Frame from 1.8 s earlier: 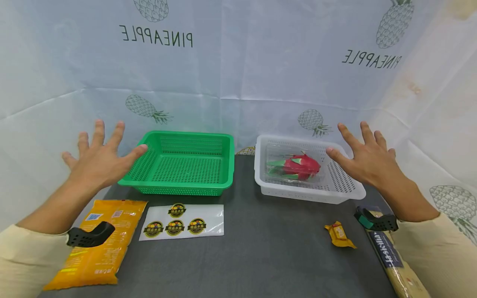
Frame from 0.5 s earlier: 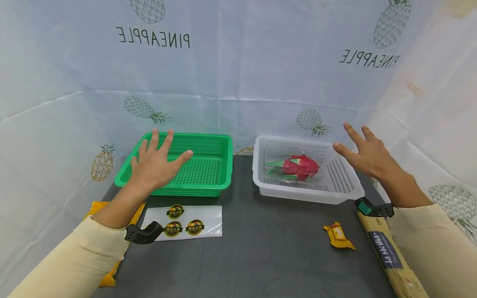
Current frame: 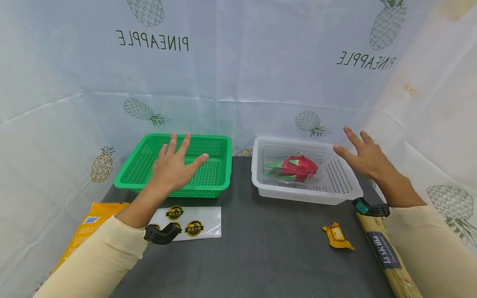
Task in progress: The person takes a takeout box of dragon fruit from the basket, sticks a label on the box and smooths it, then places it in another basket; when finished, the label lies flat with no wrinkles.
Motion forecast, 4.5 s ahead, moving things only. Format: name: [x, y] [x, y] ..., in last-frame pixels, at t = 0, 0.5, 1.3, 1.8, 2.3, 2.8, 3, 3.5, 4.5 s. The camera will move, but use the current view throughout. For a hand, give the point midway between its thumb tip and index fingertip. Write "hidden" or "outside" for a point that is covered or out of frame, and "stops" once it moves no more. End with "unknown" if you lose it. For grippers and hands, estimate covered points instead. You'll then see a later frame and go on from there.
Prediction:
left hand: [194, 143] [211, 145] unknown
right hand: [345, 137] [344, 138] [338, 138] [337, 139] [332, 142] [326, 144] [325, 146] [319, 150] [308, 162]

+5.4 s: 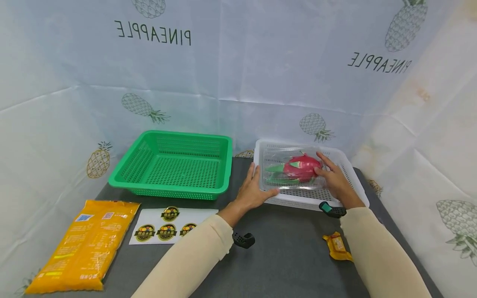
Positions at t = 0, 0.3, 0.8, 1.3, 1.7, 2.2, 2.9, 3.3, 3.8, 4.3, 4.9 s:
clear plastic takeout box with dragon fruit: [294, 167] [294, 167] [301, 166] [307, 162] [312, 160] [317, 158] [313, 161] [306, 167] [296, 182] [285, 207] [280, 228]
right hand: [318, 160] [320, 160] [330, 158] [340, 154] [347, 151] [354, 149] [351, 153] [346, 158] [339, 176] [331, 201] [326, 225]

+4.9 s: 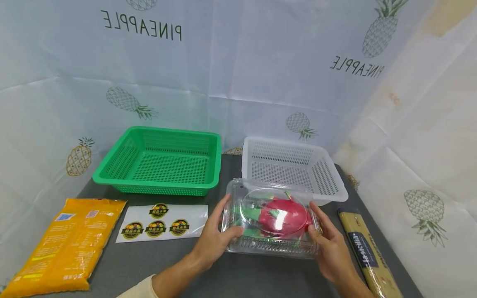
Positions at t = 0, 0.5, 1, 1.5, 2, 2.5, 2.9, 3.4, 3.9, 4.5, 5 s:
clear plastic takeout box with dragon fruit: [271, 218] [267, 230] [264, 239] [262, 243] stops
left hand: [236, 212] [233, 227] [230, 236] [227, 240] stops
right hand: [311, 215] [305, 230] [300, 238] [297, 242] [310, 231] [311, 213] [300, 207] [287, 208] [280, 212] [279, 217] [279, 218]

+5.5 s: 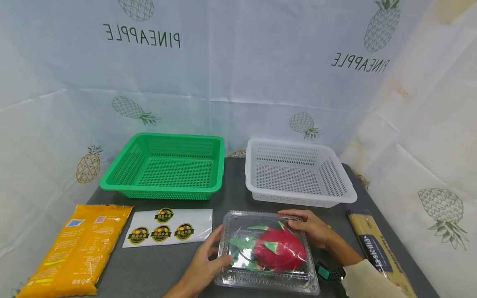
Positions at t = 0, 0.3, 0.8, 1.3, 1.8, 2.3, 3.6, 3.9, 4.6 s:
left hand: [226, 242] [222, 238] [214, 229] [202, 221] [189, 213] [168, 203] [155, 210] [156, 210] [160, 215]

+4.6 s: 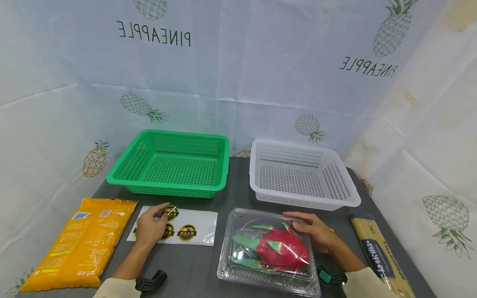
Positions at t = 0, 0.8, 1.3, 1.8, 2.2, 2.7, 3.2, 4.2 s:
round black and gold label sticker: [170, 213] [169, 211] [162, 207] [169, 203] [186, 203] [203, 204] [218, 207] [251, 225]
left hand: [164, 211] [165, 212] [159, 208] [166, 203] [184, 203] [202, 205] [217, 209] [251, 225]

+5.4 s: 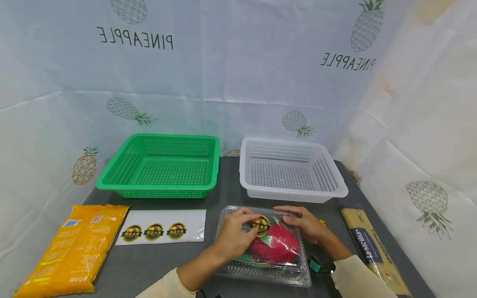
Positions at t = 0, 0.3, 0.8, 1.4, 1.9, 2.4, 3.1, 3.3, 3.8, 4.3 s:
left hand: [259, 225] [260, 226] [260, 228] [263, 230] [266, 227] [267, 223] [257, 214] [255, 215] [253, 216] [253, 220]

